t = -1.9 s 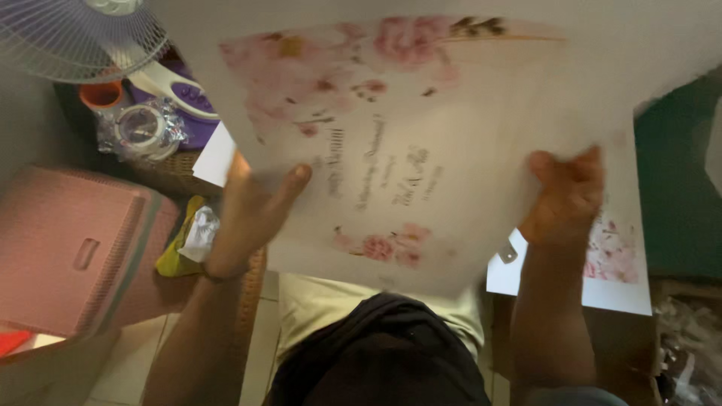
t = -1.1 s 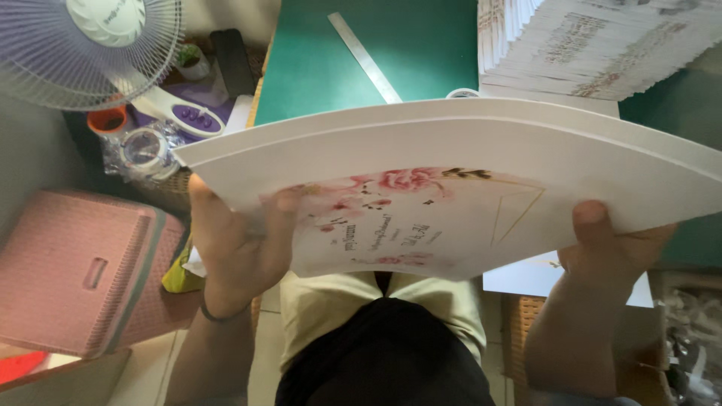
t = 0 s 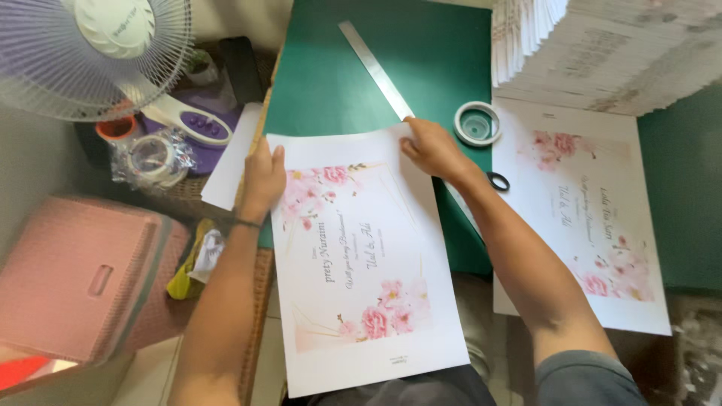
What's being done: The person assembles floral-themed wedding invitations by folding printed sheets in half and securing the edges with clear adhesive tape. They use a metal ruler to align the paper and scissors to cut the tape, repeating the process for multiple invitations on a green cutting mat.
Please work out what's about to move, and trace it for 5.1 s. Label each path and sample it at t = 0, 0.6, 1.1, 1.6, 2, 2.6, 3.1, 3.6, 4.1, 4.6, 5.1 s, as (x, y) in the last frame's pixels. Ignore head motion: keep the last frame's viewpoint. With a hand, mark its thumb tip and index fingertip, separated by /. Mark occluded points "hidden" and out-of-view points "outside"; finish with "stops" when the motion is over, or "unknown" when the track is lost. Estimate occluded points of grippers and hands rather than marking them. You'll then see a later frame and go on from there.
floral invitation sheet printed 'prety Nuraini': (361, 257) (362, 240) (367, 240) (364, 242) (365, 238) stops
left hand: (280, 142)/(275, 135) (315, 134)/(310, 124) (303, 158)/(291, 135) (302, 167)/(280, 143) (304, 166)/(281, 142) (311, 167)/(285, 143) stops
right hand: (399, 136)/(409, 118) (337, 136)/(324, 126) (359, 145)/(366, 140) (356, 165)/(350, 151) (285, 127)/(291, 126) (288, 116)/(291, 115) (288, 119)/(295, 122) (289, 121)/(292, 122) (293, 123)/(292, 122) (288, 127)/(291, 124) (289, 116)/(288, 112)

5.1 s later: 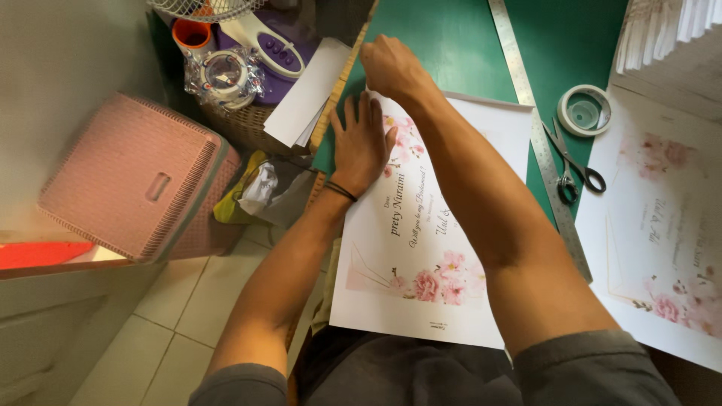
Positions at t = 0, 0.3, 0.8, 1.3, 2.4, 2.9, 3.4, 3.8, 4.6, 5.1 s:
floral invitation sheet printed 'prety Nuraini': (426, 214) (429, 213) (428, 216) (428, 214) (425, 216) (420, 217) (426, 217) (425, 214) (426, 223) (425, 186)
left hand: (395, 131)/(374, 100) (395, 132)/(374, 99) (396, 130)/(375, 96) (395, 131)/(373, 97) (394, 132)/(367, 103) (387, 130)/(368, 98) (385, 125)/(370, 99) (385, 118)/(385, 91) (395, 123)/(361, 83) (372, 112)/(367, 91)
right hand: (376, 71)/(376, 68) (372, 74)/(373, 64) (369, 84)/(374, 80) (370, 78)/(373, 76) (580, 174)/(594, 165) (627, 232)/(655, 212) (434, 116)/(449, 90) (430, 115)/(438, 115) (435, 141)/(449, 93) (443, 292)/(420, 276)

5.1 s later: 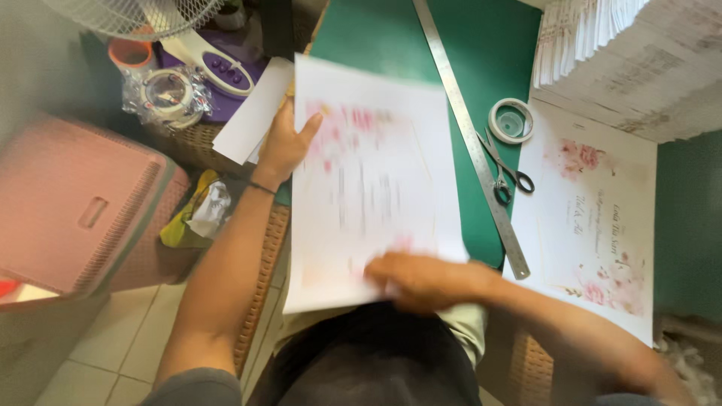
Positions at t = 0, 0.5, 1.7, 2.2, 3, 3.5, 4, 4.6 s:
floral invitation sheet printed 'prety Nuraini': (375, 186) (375, 214) (383, 219) (375, 223) (376, 209) stops
left hand: (320, 116)/(315, 97) (318, 120)/(312, 106) (338, 132)/(326, 104) (330, 136)/(305, 114) (335, 138)/(308, 108) (337, 135)/(309, 108) (333, 135)/(308, 110) (331, 134)/(305, 112)
right hand: (397, 286)/(374, 273) (412, 98)/(431, 60) (398, 127)/(405, 122) (379, 142)/(380, 133) (308, 90)/(309, 79) (309, 91)/(313, 89) (342, 97)/(346, 95) (614, 257)/(634, 245)

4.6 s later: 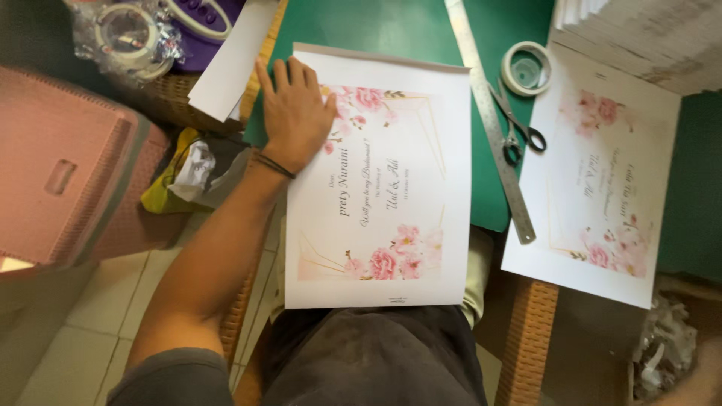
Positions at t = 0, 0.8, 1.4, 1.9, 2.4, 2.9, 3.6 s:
floral invitation sheet printed 'prety Nuraini': (378, 180) (374, 192) (366, 204) (365, 185) (365, 107) (355, 100) (359, 104)
long metal ruler: (485, 104) (485, 104) (485, 104) (476, 105) (488, 116) (417, 68) (417, 68)
left hand: (332, 95)/(303, 70) (319, 92)/(310, 54) (353, 130)/(329, 87) (352, 315)/(390, 243) (355, 235)/(362, 162) (366, 31)/outside (388, 36)/outside
right hand: (629, 228)/(652, 215) (335, 83)/(335, 78) (406, 143)/(429, 124) (484, 231)/(496, 191) (497, 226)/(487, 188) (410, 233)/(419, 186) (392, 220)/(407, 190)

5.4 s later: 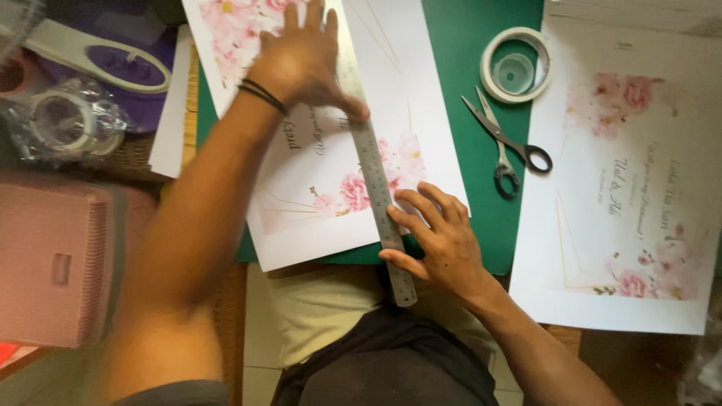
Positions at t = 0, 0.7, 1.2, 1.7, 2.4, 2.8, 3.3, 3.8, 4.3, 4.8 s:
floral invitation sheet printed 'prety Nuraini': (333, 118) (333, 119) (337, 127) (352, 111) (353, 116) (312, 122) (309, 116) (309, 114) (312, 118) (321, 152)
long metal ruler: (365, 138) (373, 137) (382, 131) (375, 126) (377, 144) (377, 152) (368, 145) (367, 141) (403, 142) (428, 89)
small clear round lid: (513, 73) (513, 73) (513, 73) (513, 73) (513, 73) (526, 73) (502, 115) (481, 152) (461, 186) (496, 133)
left hand: (361, 109)/(325, 13) (364, 120)/(338, 40) (376, 122)/(346, 42) (378, 93)/(322, 4) (325, 55)/outside (382, 136)/(359, 50) (386, 153)/(353, 47) (380, 163)/(334, 36) (415, 158)/(390, 55) (437, 285)/(453, 252)
right hand: (380, 255)/(393, 209) (494, 107)/(410, 100) (396, 4)/outside (410, 300)/(421, 247) (452, 248)/(452, 233) (477, 122)/(491, 110) (382, 67)/(385, 68) (358, 5)/(367, 8) (441, 249)/(446, 228) (519, 225)/(472, 197)

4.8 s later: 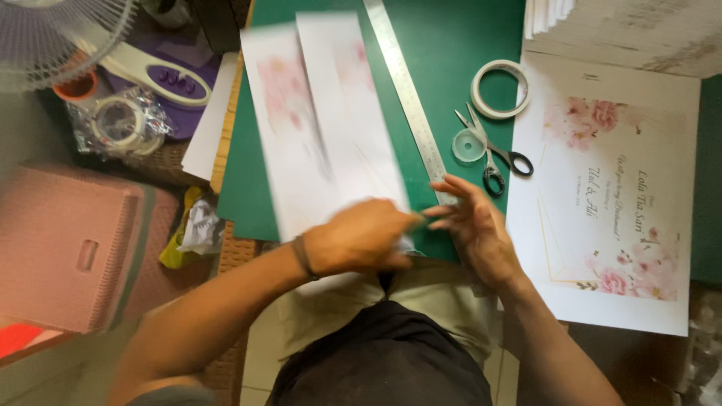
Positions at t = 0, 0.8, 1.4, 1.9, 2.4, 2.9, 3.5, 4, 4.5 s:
floral invitation sheet printed 'prety Nuraini': (325, 147) (333, 142) (331, 131) (334, 133) (334, 133) (335, 130) (332, 134) (332, 137) (333, 140)
long metal ruler: (408, 104) (411, 108) (384, 138) (377, 144) (376, 145) (375, 145) (376, 152) stops
left hand: (415, 260)/(429, 234) (341, 72)/(323, 27) (373, 59)/(358, 16) (360, 56)/(345, 25) (356, 52)/(347, 17) stops
right hand: (481, 209)/(448, 193) (451, 243)/(452, 190) (389, 257)/(396, 213) (384, 260)/(394, 219) (383, 262)/(395, 219) (383, 266)/(393, 221) (384, 263)/(392, 206) (388, 258)/(398, 203) (388, 246)/(398, 205)

